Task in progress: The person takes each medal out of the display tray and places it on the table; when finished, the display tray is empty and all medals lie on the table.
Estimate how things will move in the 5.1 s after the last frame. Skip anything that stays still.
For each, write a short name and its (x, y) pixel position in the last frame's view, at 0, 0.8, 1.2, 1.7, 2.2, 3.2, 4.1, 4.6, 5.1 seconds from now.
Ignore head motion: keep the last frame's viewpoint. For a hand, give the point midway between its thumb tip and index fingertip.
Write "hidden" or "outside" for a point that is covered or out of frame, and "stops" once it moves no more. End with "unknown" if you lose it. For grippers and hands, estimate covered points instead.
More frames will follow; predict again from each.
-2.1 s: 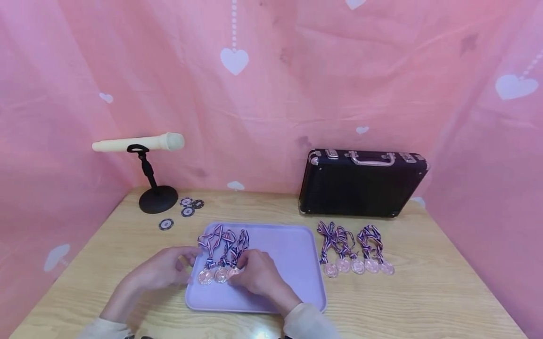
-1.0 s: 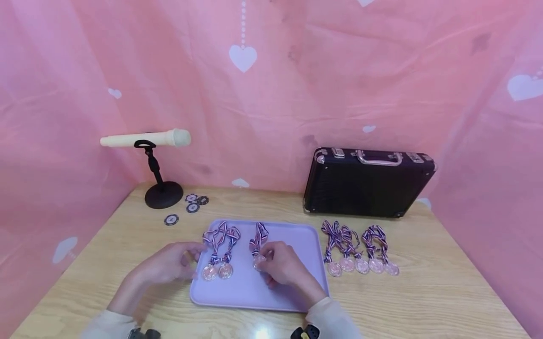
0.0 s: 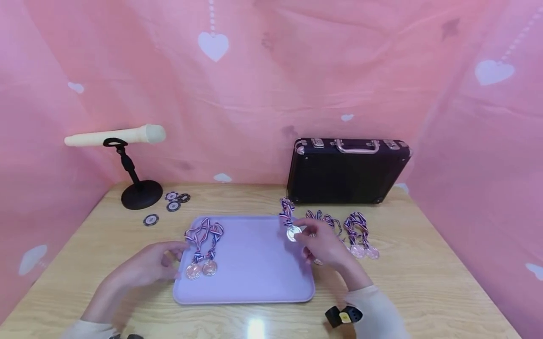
bronze medal with striped ribbon: (294, 234) (346, 229) (376, 233) (389, 242) (389, 247) (387, 250) (380, 250) stops
right hand: (302, 231) (352, 227) (383, 229) (397, 241) (395, 247) (394, 250) (394, 234) (342, 208) (281, 220)

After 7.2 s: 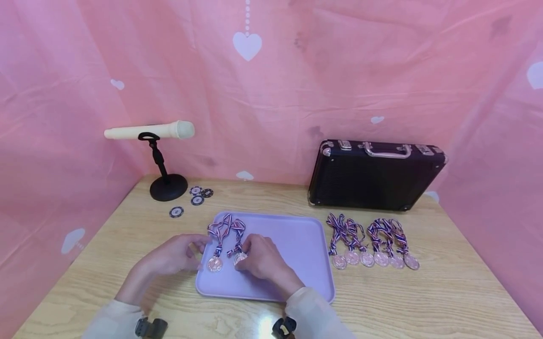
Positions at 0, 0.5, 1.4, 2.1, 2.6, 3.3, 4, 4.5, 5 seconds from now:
bronze medal with striped ribbon: (240, 259) (248, 255) (269, 236) (297, 230) (330, 232) (389, 240) (425, 250) (433, 258) (429, 262)
right hand: (249, 262) (252, 255) (274, 234) (305, 228) (339, 229) (396, 238) (433, 250) (435, 259) (440, 259)

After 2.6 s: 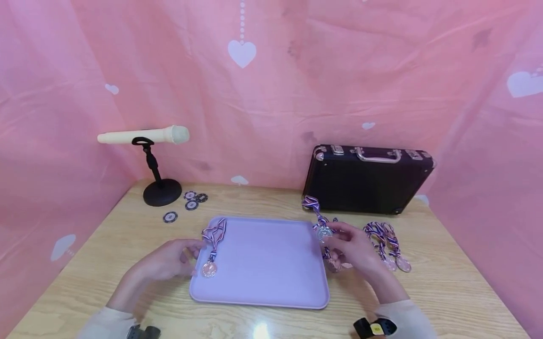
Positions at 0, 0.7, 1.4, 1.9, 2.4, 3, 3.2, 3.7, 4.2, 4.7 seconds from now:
bronze medal with striped ribbon: (324, 234) (382, 242) (416, 251) (424, 260) (420, 263) (418, 264) stops
right hand: (333, 233) (388, 240) (424, 251) (426, 260) (431, 261) (428, 263) (428, 264) (428, 249) (340, 224) (248, 247)

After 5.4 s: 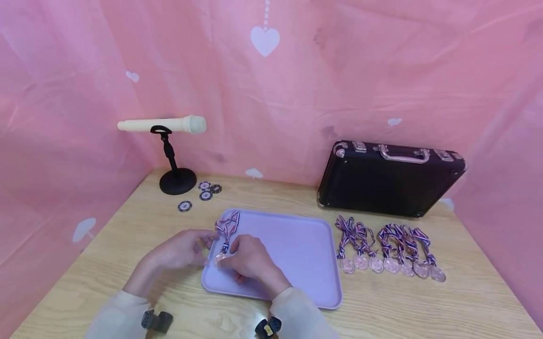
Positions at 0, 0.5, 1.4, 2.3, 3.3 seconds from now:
bronze medal with striped ribbon: (221, 260) (229, 260) (238, 261) (248, 250) (312, 230)
right hand: (233, 261) (238, 263) (246, 263) (255, 250) (322, 229)

